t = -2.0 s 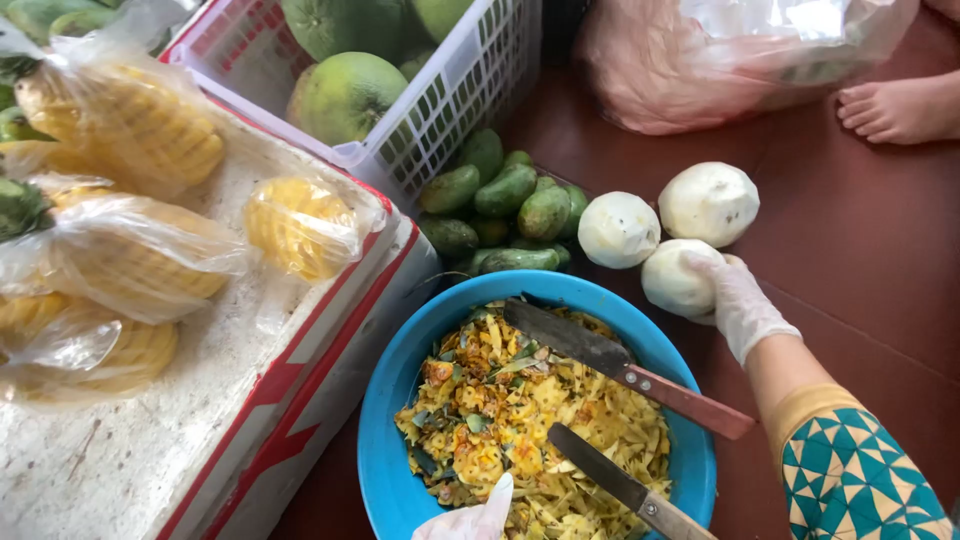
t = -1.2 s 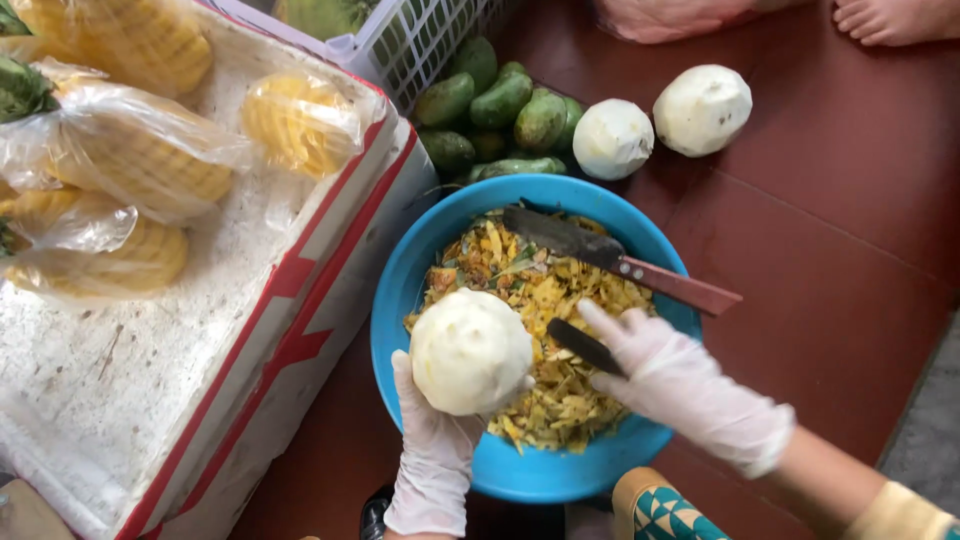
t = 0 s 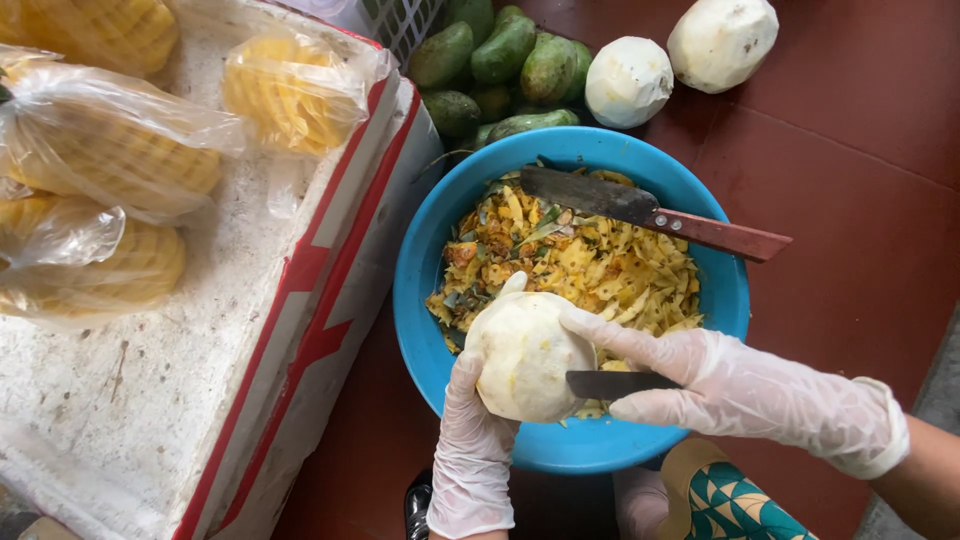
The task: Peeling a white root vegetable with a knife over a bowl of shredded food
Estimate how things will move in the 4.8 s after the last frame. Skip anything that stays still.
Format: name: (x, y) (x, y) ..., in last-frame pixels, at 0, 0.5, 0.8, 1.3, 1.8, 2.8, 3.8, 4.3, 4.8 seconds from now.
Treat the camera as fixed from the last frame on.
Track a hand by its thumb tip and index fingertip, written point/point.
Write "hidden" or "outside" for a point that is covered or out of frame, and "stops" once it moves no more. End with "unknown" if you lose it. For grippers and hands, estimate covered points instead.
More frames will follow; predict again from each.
round white root vegetable: (528, 357) (521, 350) (515, 342) (523, 345) (515, 325) (518, 310) (540, 315) (536, 326) (558, 337)
narrow knife with brown wooden handle: (645, 387) (623, 381) (610, 370) (637, 361) (612, 348) (606, 324) (608, 307) (638, 285) (621, 284)
left hand: (477, 358)/(513, 313) (486, 363)/(500, 299) (486, 368)/(485, 290) (480, 353)/(497, 299) (492, 353)/(477, 254) (492, 337)/(479, 253) (498, 328)/(506, 258) (470, 318)/(511, 287) (516, 328)/(531, 276)
right hand: (622, 413)/(574, 325) (602, 404)/(572, 325) (594, 388)/(569, 314) (624, 384)/(575, 314) (587, 357)/(566, 289) (583, 337)/(564, 262) (607, 328)/(584, 265) (625, 303)/(624, 240) (610, 317)/(588, 278)

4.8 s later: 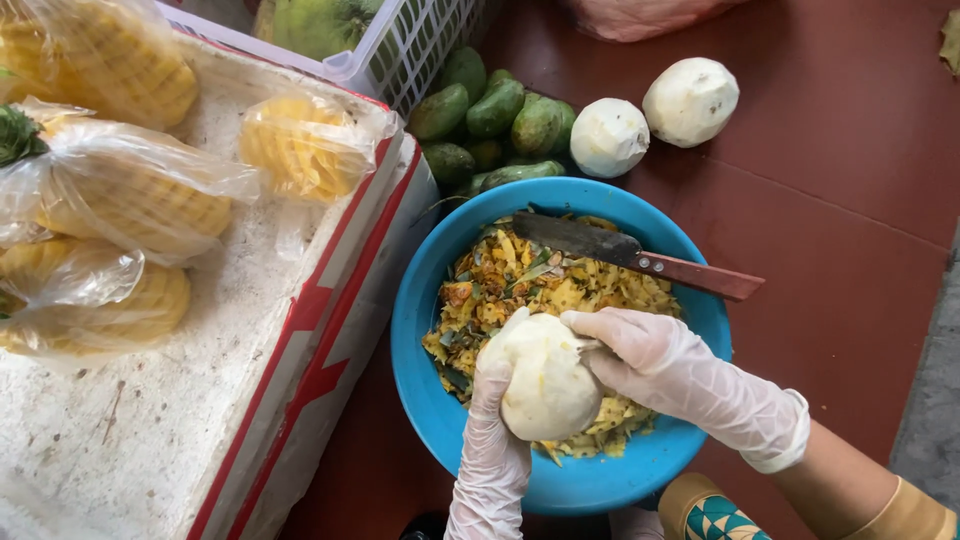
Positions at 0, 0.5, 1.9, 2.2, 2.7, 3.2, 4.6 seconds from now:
round white root vegetable: (545, 378) (558, 410) (577, 376) (579, 385) (556, 362) (545, 360) (557, 359)
narrow knife with brown wooden handle: (602, 327) (583, 327) hidden hidden (647, 362) (676, 346) (628, 366)
left hand: (505, 371)/(518, 320) (498, 371)/(543, 357) (589, 410)/(547, 311) (597, 406)/(557, 325) (552, 384)/(522, 308) (549, 386)/(508, 305) (582, 418)/(528, 299)
right hand: (593, 358)/(571, 322) (614, 369)/(589, 368) (597, 371)/(586, 339) (594, 356)/(596, 349) (634, 383)/(626, 298) (657, 370)/(616, 303) (618, 391)/(580, 336)

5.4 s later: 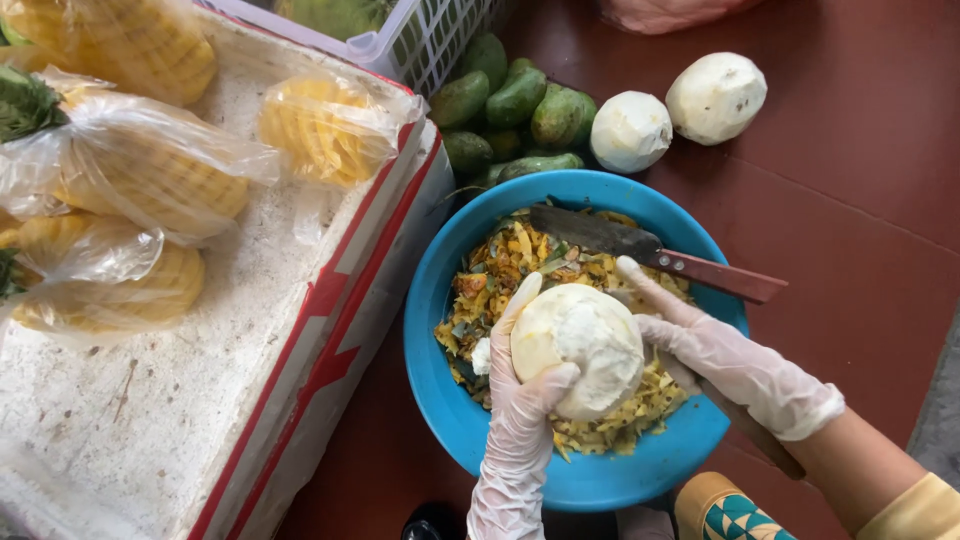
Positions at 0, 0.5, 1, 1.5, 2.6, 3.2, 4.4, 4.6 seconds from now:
round white root vegetable: (578, 349) (557, 345) (554, 343) (551, 346) (524, 457) (537, 337) (528, 327) (530, 329)
narrow knife with brown wooden handle: (708, 390) (646, 365) (677, 390) (675, 391) (682, 379) hidden (646, 426) (642, 417)
left hand: (574, 379)/(532, 285) (573, 372)/(513, 290) (572, 374)/(508, 296) (571, 380)/(508, 297) (486, 473)/(513, 414) (523, 361)/(492, 288) (542, 360)/(462, 308) (552, 360)/(462, 309)
right hand: (641, 321)/(621, 271) (626, 382)/(597, 304) (632, 354)/(595, 311) (627, 353)/(591, 310) (614, 312)/(608, 286) (627, 415)/(605, 302) (604, 374)/(584, 305) (608, 367)/(586, 304)

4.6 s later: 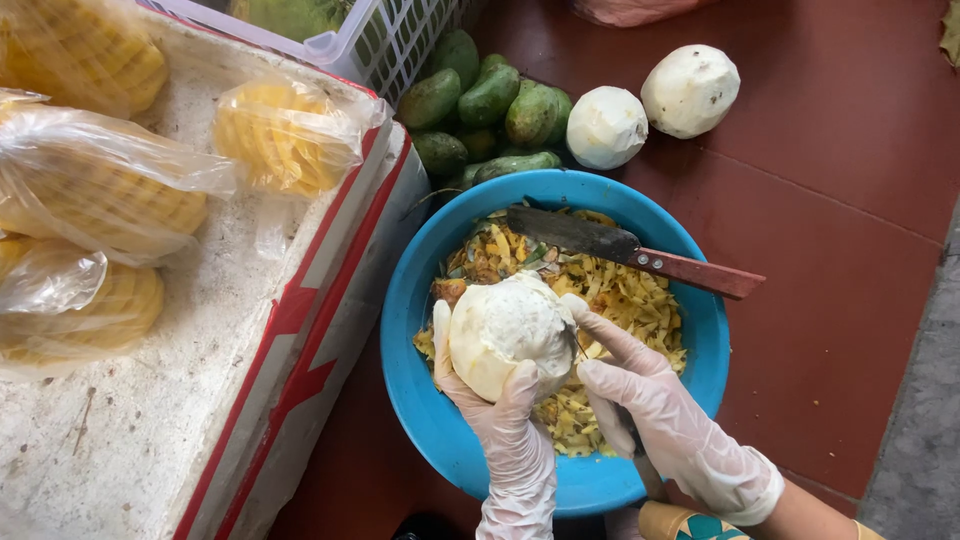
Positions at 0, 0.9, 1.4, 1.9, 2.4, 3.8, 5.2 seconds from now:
round white root vegetable: (511, 339) (524, 354) (542, 385) (519, 360) (517, 346) (535, 348) (535, 357)
narrow knife with brown wooden handle: (627, 424) (649, 415) (649, 403) (675, 379) (593, 391) (651, 422) (655, 414)
left hand: (534, 372)/(443, 318) (499, 374)/(483, 310) (485, 399)/(522, 348) (498, 381)/(489, 311) (511, 372)/(473, 303) (534, 387)/(487, 294) (528, 397)/(486, 296)
right hand: (592, 375)/(569, 310) (610, 355)/(583, 315) (606, 327)/(590, 304) (650, 305)/(622, 258) (579, 407)/(565, 328) (607, 394)/(578, 304) (620, 386)/(584, 312)

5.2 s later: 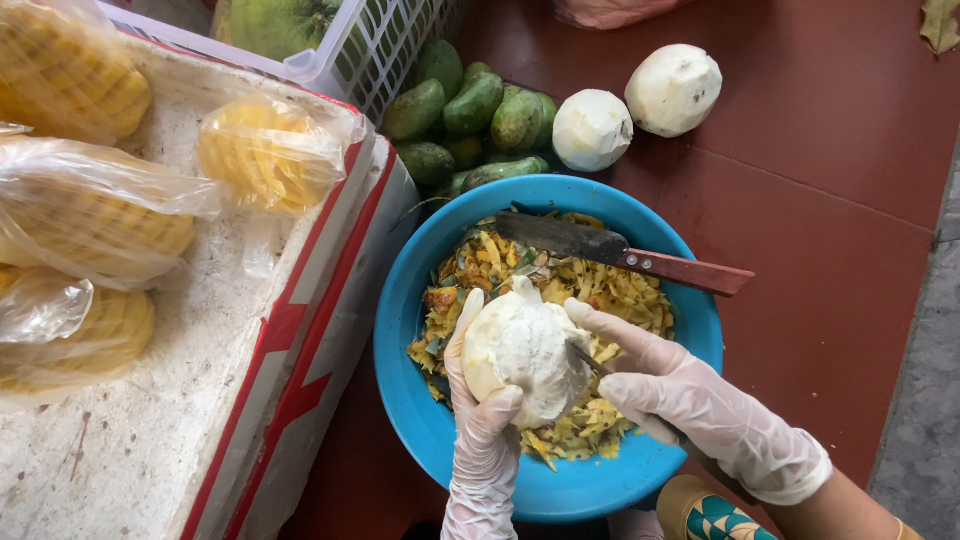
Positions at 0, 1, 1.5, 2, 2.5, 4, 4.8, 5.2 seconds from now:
round white root vegetable: (526, 359) (529, 382) (525, 393) (549, 377) (553, 376) (567, 367) (565, 389) (567, 389)
narrow knife with brown wooden handle: (648, 411) (675, 407) (691, 434) (626, 406) (670, 406) (695, 425) (637, 381) (677, 415)
left hand: (518, 399)/(477, 299) (518, 430)/(489, 309) (507, 441)/(517, 311) (518, 399)/(531, 318) (538, 405)/(523, 314) (590, 427)/(525, 287) (578, 411)/(550, 329) (572, 407)/(548, 324)
right hand: (611, 384)/(574, 311) (626, 350)/(590, 323) (669, 369)/(609, 369) (614, 422)/(567, 376) (635, 349)/(593, 344) (632, 400)/(604, 354) (611, 402)/(604, 369) (624, 381)/(607, 368)

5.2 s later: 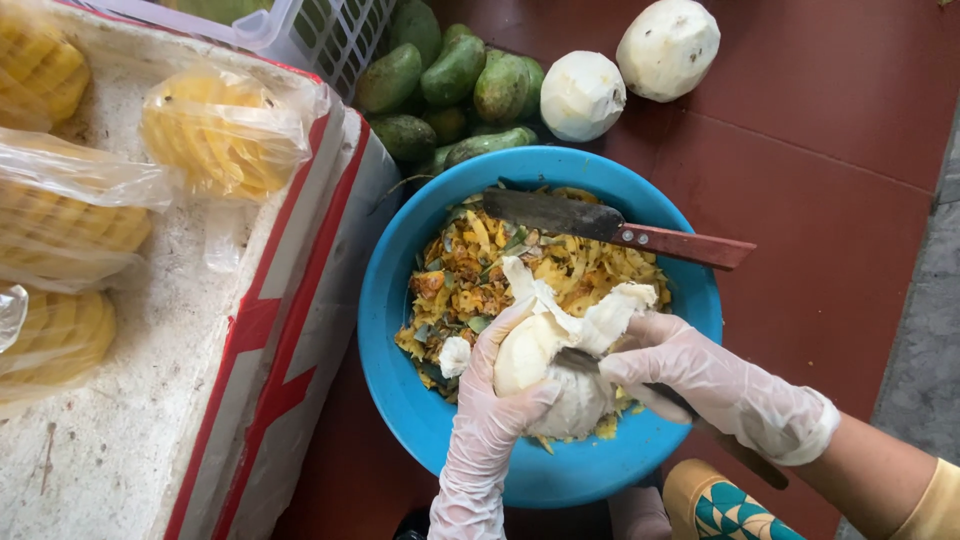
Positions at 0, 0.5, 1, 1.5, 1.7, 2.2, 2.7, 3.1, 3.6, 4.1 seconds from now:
round white root vegetable: (552, 375) (557, 388) (564, 415) (572, 439) (558, 389) (557, 369) (561, 371) (586, 395) (534, 344) (627, 335)
narrow knife with brown wooden handle: (667, 396) (634, 369) (659, 392) (678, 421) (681, 421) (634, 376) (679, 384) (690, 371) (673, 394) (695, 397)
left hand: (557, 395)/(530, 307) (556, 405)/(540, 328) (522, 408)/(549, 347) (530, 420)/(561, 363) (522, 396)/(500, 302) (576, 380)/(526, 308) (563, 394)/(532, 317) (574, 425)/(555, 325) (525, 364)/(494, 319) (595, 428)/(527, 287)
right hand: (612, 364)/(595, 349) (616, 404)/(594, 372) (633, 408)/(584, 376) (626, 422)/(576, 390) (621, 401)/(590, 367) (609, 399)/(593, 353) (618, 350)/(595, 319) (616, 329)/(599, 282) (635, 357)/(609, 297) (653, 295)/(616, 328)

